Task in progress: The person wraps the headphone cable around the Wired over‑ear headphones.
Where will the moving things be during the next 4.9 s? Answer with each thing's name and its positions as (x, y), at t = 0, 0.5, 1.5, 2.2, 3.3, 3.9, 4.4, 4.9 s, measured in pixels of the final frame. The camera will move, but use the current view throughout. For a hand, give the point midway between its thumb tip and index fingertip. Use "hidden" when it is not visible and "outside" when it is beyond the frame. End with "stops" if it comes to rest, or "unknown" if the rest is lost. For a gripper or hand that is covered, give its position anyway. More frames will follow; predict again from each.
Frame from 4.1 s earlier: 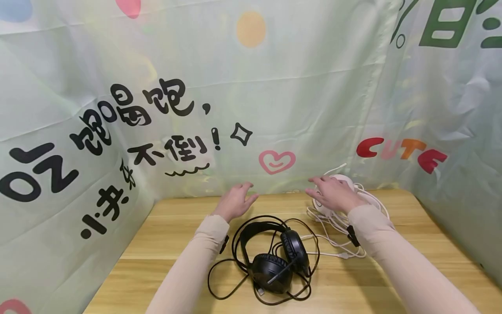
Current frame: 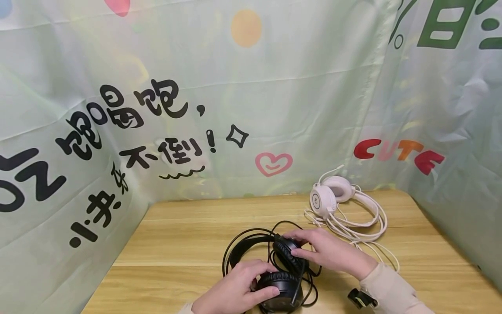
left hand: (284, 285) (284, 283) (261, 240) (254, 238) (253, 243) (253, 247) (246, 250) (246, 244)
right hand: (290, 245) (290, 245) (291, 243) (301, 237) (315, 243) (319, 251) (319, 255) (318, 258)

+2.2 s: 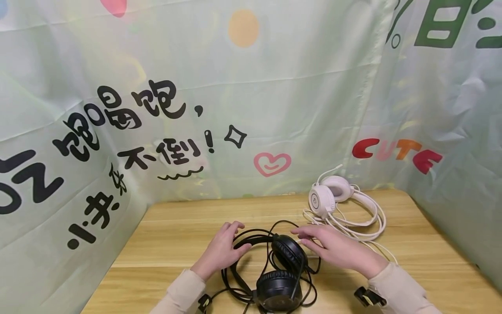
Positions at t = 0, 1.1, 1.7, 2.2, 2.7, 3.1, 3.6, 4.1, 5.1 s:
black wired over-ear headphones: (270, 270) (270, 269) (269, 269) (267, 271) (265, 268) (265, 267) (263, 266) stops
left hand: (252, 238) (252, 243) (252, 248) (245, 250) (245, 244) (245, 242) (241, 240) (237, 240) (229, 240)
right hand: (299, 237) (314, 243) (318, 251) (317, 255) (317, 258) (315, 255) (316, 254) (320, 253) (330, 246)

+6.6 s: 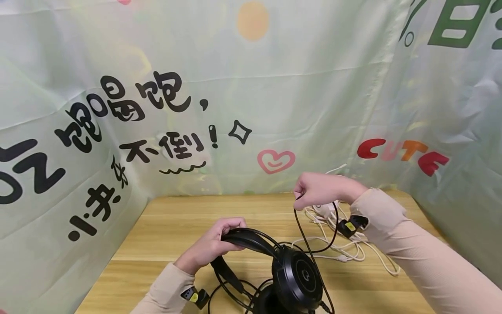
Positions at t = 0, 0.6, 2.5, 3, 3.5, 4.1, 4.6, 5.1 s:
black wired over-ear headphones: (275, 276) (278, 266) (282, 216) (277, 200) (271, 189) (265, 187) (262, 188) (259, 188)
left hand: (249, 246) (256, 241) (230, 207) (227, 199) (222, 194) stops
right hand: (310, 202) (283, 211) (300, 206) unknown

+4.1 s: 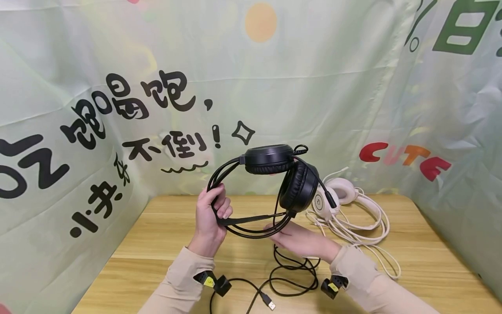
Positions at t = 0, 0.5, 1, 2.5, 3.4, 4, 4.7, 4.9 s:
black wired over-ear headphones: (268, 188) (265, 189) (262, 189) (252, 192) (250, 197) (249, 195) (241, 195) (240, 196)
left hand: (223, 191) (223, 193) (222, 194) (218, 195) (217, 197) (215, 196) (210, 195) (209, 196)
right hand: (276, 239) (278, 242) (277, 245) (281, 263) (284, 278) (288, 282) (301, 297) (307, 301)

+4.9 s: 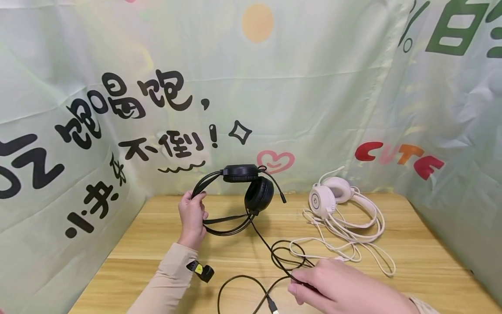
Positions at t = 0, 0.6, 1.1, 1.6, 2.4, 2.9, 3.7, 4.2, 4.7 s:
black wired over-ear headphones: (238, 195) (244, 202) (250, 210) (256, 217) (260, 234) (262, 244) (266, 253) (267, 259) (270, 265)
left hand: (206, 195) (214, 193) (224, 196) (229, 200) (234, 208) (238, 214) (246, 218) (247, 221) (250, 225)
right hand: (304, 298) (315, 302) (317, 299) (315, 301) (321, 283) (319, 255) (309, 227) (306, 219) (305, 213)

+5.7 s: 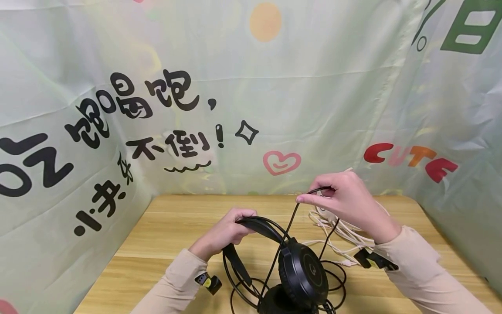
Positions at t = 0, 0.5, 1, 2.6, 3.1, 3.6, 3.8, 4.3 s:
black wired over-ear headphones: (278, 274) (279, 271) (280, 267) (282, 230) (276, 217) (270, 205) (267, 202) (263, 199)
left hand: (257, 232) (253, 230) (250, 228) (240, 208) (232, 202) (227, 198) (225, 197) (224, 194)

